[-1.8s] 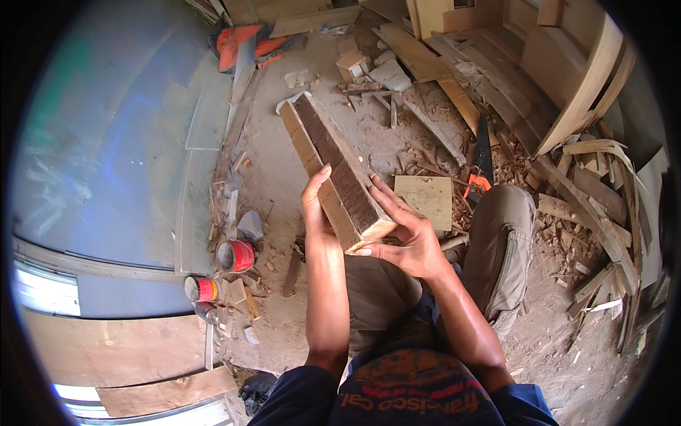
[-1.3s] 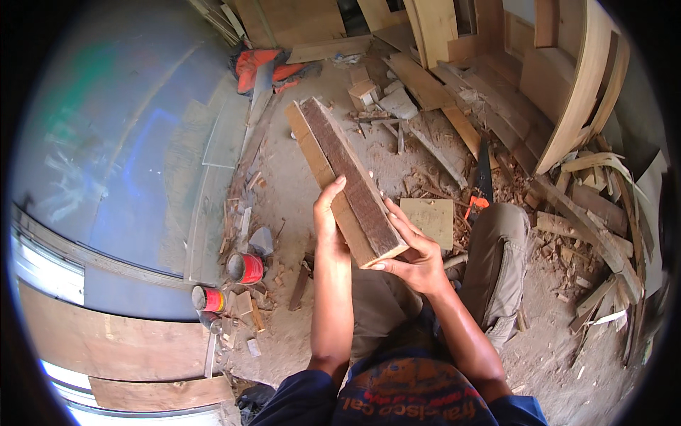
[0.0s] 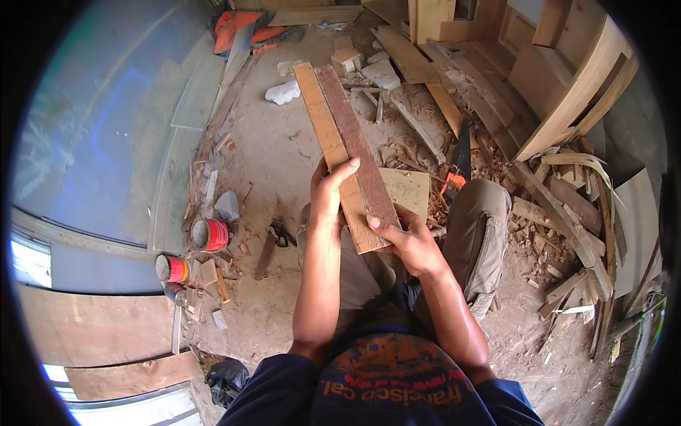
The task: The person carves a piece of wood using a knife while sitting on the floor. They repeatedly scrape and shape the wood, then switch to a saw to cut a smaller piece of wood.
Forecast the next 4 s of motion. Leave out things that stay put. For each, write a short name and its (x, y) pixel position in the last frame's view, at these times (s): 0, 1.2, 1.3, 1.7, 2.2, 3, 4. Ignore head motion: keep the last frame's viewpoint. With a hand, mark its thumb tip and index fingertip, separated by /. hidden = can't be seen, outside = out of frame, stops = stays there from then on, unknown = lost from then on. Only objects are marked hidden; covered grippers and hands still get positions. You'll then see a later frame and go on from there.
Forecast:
dark brown wood block: (359, 154) (344, 147) (343, 151) (333, 174) (366, 166) (322, 185) (285, 191)
light brown wood plank: (334, 158) (295, 121) (280, 94) (294, 109) (341, 85) (323, 137) (320, 134)
long knife with wooden handle: hidden hidden hidden hidden hidden (405, 212) (388, 161)
left hand: (353, 161)/(350, 151) (347, 156)/(325, 132) (356, 152)/(324, 134) (354, 211)/(347, 155) (372, 182)/(366, 156) (313, 164)/(313, 165) (318, 193)/(301, 164)
right hand: (371, 221)/(375, 208) (385, 239)/(414, 203) (385, 238)/(413, 204) (377, 255)/(405, 192) (379, 252)/(396, 208) (408, 223)/(417, 222) (396, 208)/(404, 206)

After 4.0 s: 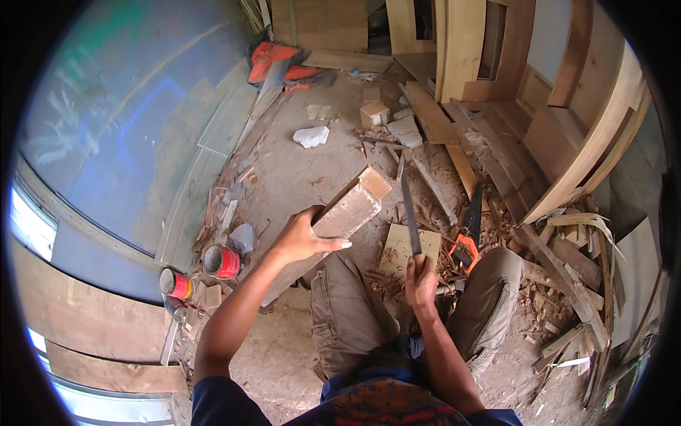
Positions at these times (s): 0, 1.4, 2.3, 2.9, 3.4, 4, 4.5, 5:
dark brown wood block: (317, 236) (315, 239) (314, 236) (289, 217) (337, 244) (382, 274) (388, 273) (383, 265)
light brown wood plank: (356, 190) (365, 196) (344, 190) (324, 156) (383, 190) (434, 239) (437, 240) (428, 232)
long knife with wooden handle: (411, 218) (408, 261) (402, 246) (426, 253) (445, 188) (471, 201) (468, 203) (463, 208)
left hand: (349, 244)/(334, 213) (336, 253)/(327, 222) (331, 246)/(316, 215) (311, 225)/(297, 195) (351, 270)/(346, 229) (386, 308)/(384, 282) (389, 307)/(388, 279) (389, 293)/(385, 269)
right hand: (413, 263)/(420, 262) (434, 319)/(435, 283) (449, 317)/(434, 275) (461, 323)/(462, 283) (421, 285)/(443, 258) (425, 277)/(436, 237) (426, 273)/(433, 243) (431, 257)/(438, 245)

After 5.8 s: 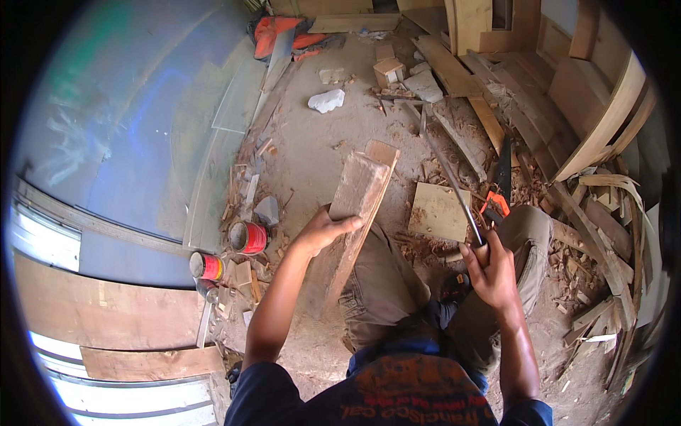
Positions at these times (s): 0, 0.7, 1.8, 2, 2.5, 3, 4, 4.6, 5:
dark brown wood block: (347, 213) (323, 210) (344, 228) (378, 258) (376, 264) (291, 272) (386, 181) (434, 218) (413, 221)
light brown wood plank: (364, 222) (351, 154) (381, 163) (424, 205) (419, 220) (374, 210) (408, 178) stops
long knife with wooden handle: (455, 190) (427, 217) (478, 150) (477, 142) (454, 163) (443, 135) (475, 161) (494, 199) (447, 200)
left hand: (361, 221)/(358, 208) (342, 228)/(310, 184) (361, 266)/(345, 211) (382, 298)/(378, 237) (377, 296)/(375, 267) (295, 289)/(298, 251) (392, 188)/(386, 160) (433, 227)/(436, 210) (417, 231)/(410, 212)
right hand: (466, 251)/(475, 241) (472, 276)/(483, 258) (456, 238)/(467, 227) (450, 229)/(460, 197) (433, 211)/(439, 195) (433, 153)/(431, 164) (472, 185)/(479, 191) (504, 219)/(508, 222) (456, 225)/(459, 224)

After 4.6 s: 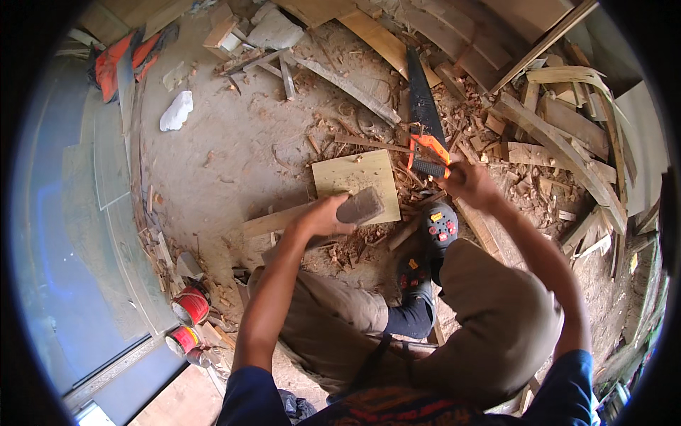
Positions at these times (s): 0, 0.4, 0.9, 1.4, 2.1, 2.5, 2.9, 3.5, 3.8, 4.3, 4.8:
dark brown wood block: (351, 211) (329, 218) (349, 197) (331, 201) (320, 200) (325, 193) (323, 198) (323, 201) stops
long knife with wooden handle: (424, 152) (359, 172) (391, 169) (378, 172) (364, 178) (363, 178) (357, 175) (359, 179) (359, 178) (363, 182) (377, 179)
left hand: (354, 229)/(350, 195) (338, 230)/(321, 204) (351, 213)/(342, 182) (335, 205)/(336, 184) (352, 190)/(333, 177) (347, 179)/(328, 170) (350, 184)/(330, 173) stops
right hand: (448, 180)/(454, 178) (384, 202)/(388, 195) (410, 206)/(414, 199) (401, 210)/(404, 195) (386, 214)/(388, 198) (383, 212)/(386, 198) (381, 211)/(385, 197) (382, 213)/(388, 202) (381, 214)/(387, 204) (384, 213)/(389, 204) (384, 205)/(391, 197)

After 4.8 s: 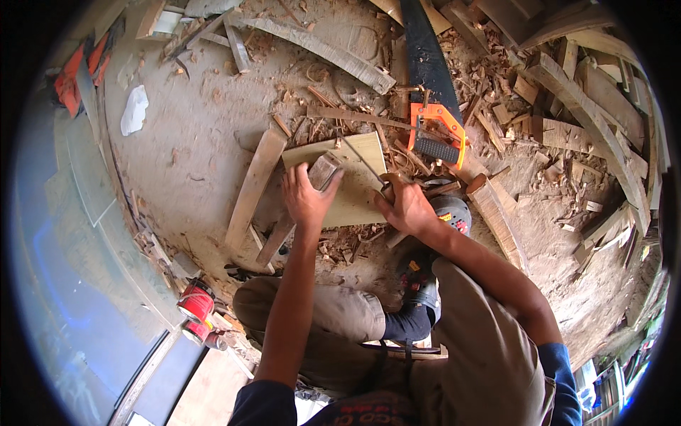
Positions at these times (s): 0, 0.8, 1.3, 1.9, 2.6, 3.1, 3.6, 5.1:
dark brown wood block: (303, 204) (310, 221) (311, 220) (309, 218) stops
long knife with wooden handle: (367, 165) (334, 171) (334, 170) (336, 169) (347, 169) (339, 173) (341, 176) (361, 184)
left hand: (336, 176)/(307, 166) (344, 195)/(317, 174) (346, 194)/(317, 175) (348, 194)/(317, 176) (345, 197)/(317, 177) stops
right hand: (377, 200)/(387, 187) (374, 208)/(385, 199) (374, 205)/(381, 196) (378, 211)/(384, 198) (380, 207)/(386, 196) (380, 210)/(386, 199) (384, 211)/(390, 201) (393, 220)/(399, 206)

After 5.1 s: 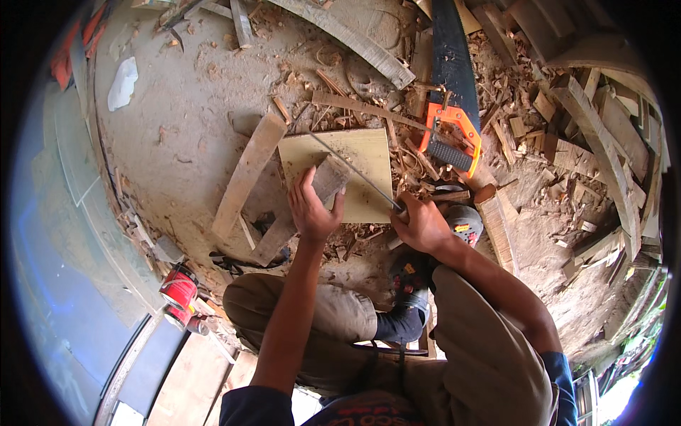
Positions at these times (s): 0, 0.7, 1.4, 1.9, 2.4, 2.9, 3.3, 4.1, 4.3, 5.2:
long knife with wooden handle: (364, 178) (360, 171) (358, 175) (353, 172) (354, 178) (362, 184) (371, 174) (359, 182) (361, 183) (363, 162)
left hand: (342, 189)/(312, 167) (341, 188)/(312, 165) (341, 188)/(313, 165) (340, 192)/(312, 167) (339, 190)/(310, 167) (338, 187)/(309, 164) (331, 194)/(321, 171) (316, 174)/(307, 168) (314, 175)/(305, 169) (352, 202)/(328, 178)
right hand: (396, 219)/(402, 205) (395, 214)/(400, 204) (398, 214)/(404, 204) (396, 217)/(403, 208) (396, 222)/(404, 214) (397, 224)/(407, 215) (401, 217)/(415, 215) (387, 227)/(398, 212) (392, 227)/(402, 217) (386, 210)/(404, 208)

